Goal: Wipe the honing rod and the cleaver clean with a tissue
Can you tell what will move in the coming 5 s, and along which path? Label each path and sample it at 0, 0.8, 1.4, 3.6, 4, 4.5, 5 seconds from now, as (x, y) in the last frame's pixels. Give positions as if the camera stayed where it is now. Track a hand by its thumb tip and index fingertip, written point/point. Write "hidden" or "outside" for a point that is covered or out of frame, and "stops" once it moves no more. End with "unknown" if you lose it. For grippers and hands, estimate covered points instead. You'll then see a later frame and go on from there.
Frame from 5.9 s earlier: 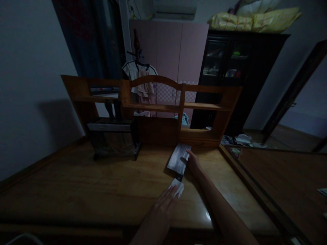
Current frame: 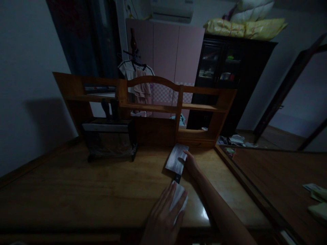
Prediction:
white tissue: (178, 197) (178, 198) (180, 187) (178, 192) (180, 186) (184, 175) (184, 175)
left hand: (179, 211)/(185, 192) (180, 217)/(182, 194) (185, 202)/(180, 179) (175, 202)/(178, 185) (178, 195)/(181, 179) (185, 183)/(186, 174) (183, 182)/(186, 178)

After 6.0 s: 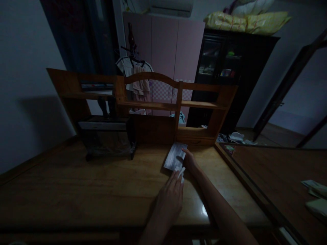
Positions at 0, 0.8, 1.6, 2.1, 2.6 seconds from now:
white tissue: (181, 175) (176, 196) (173, 197) (181, 180) (180, 185)
left hand: (182, 186)/(186, 174) (174, 210)/(184, 196) (171, 212)/(179, 195) (181, 194)/(186, 177) (178, 198)/(182, 180)

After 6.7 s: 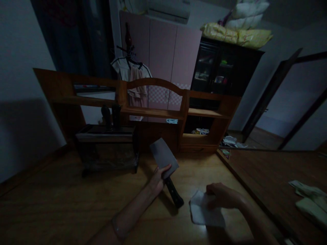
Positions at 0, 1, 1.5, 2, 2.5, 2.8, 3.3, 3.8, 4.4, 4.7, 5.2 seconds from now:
steel cleaver with black handle: (166, 163) (170, 179) (169, 179) (170, 178) (171, 180) (171, 180) (171, 180) (173, 181) (174, 182) (174, 182) (171, 183)
white tissue: (204, 210) (165, 158) (164, 157) (165, 160) (165, 159) (165, 161) (165, 157) (170, 156) (171, 158) (174, 156) (170, 157)
left hand: (171, 165)/(169, 163) (165, 158)/(176, 162) (163, 158)/(174, 158) (162, 158)/(174, 158) (163, 158)/(174, 158) (163, 158)/(173, 157) (162, 159)/(173, 157) (165, 159)/(177, 158) (166, 160)/(178, 159) stops
right hand: (211, 208)/(209, 199) (165, 166)/(164, 154) (165, 164)/(163, 153) (170, 159)/(167, 149) (169, 161)/(166, 149) (167, 164)/(164, 153) (166, 163)/(164, 152) (171, 161)/(170, 150) (171, 161)/(170, 149) (174, 160)/(175, 149) (167, 164)/(168, 153)

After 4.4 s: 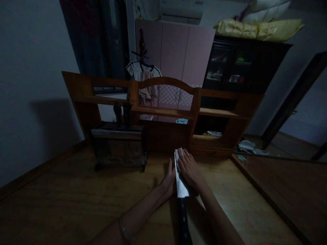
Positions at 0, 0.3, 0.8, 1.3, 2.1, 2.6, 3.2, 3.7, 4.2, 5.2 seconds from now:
white tissue: (179, 159) (183, 157) (178, 158) (181, 158) (180, 161) (172, 160) (186, 156) (185, 157) (185, 157) (177, 158)
right hand: (180, 162)/(179, 150) (183, 161)/(185, 150) (175, 165)/(177, 153) (180, 162)/(182, 152) (181, 163)/(180, 152) (175, 167)/(172, 154) (188, 159)/(188, 147) (186, 161)/(187, 149) (186, 161)/(188, 150) (179, 163)/(177, 150)

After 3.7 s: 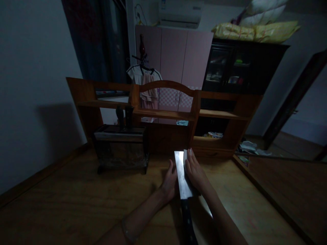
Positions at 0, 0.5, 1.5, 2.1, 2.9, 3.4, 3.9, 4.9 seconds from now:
white tissue: (186, 159) (186, 158) (178, 159) (176, 158) (181, 167) (176, 161) (175, 159) (181, 165)
right hand: (188, 163)/(188, 150) (187, 163)/(189, 151) (181, 164)/(178, 152) (178, 163)/(175, 152) (183, 165)/(178, 154) (180, 166)/(175, 154) (179, 166)/(174, 153) (184, 165)/(178, 155)

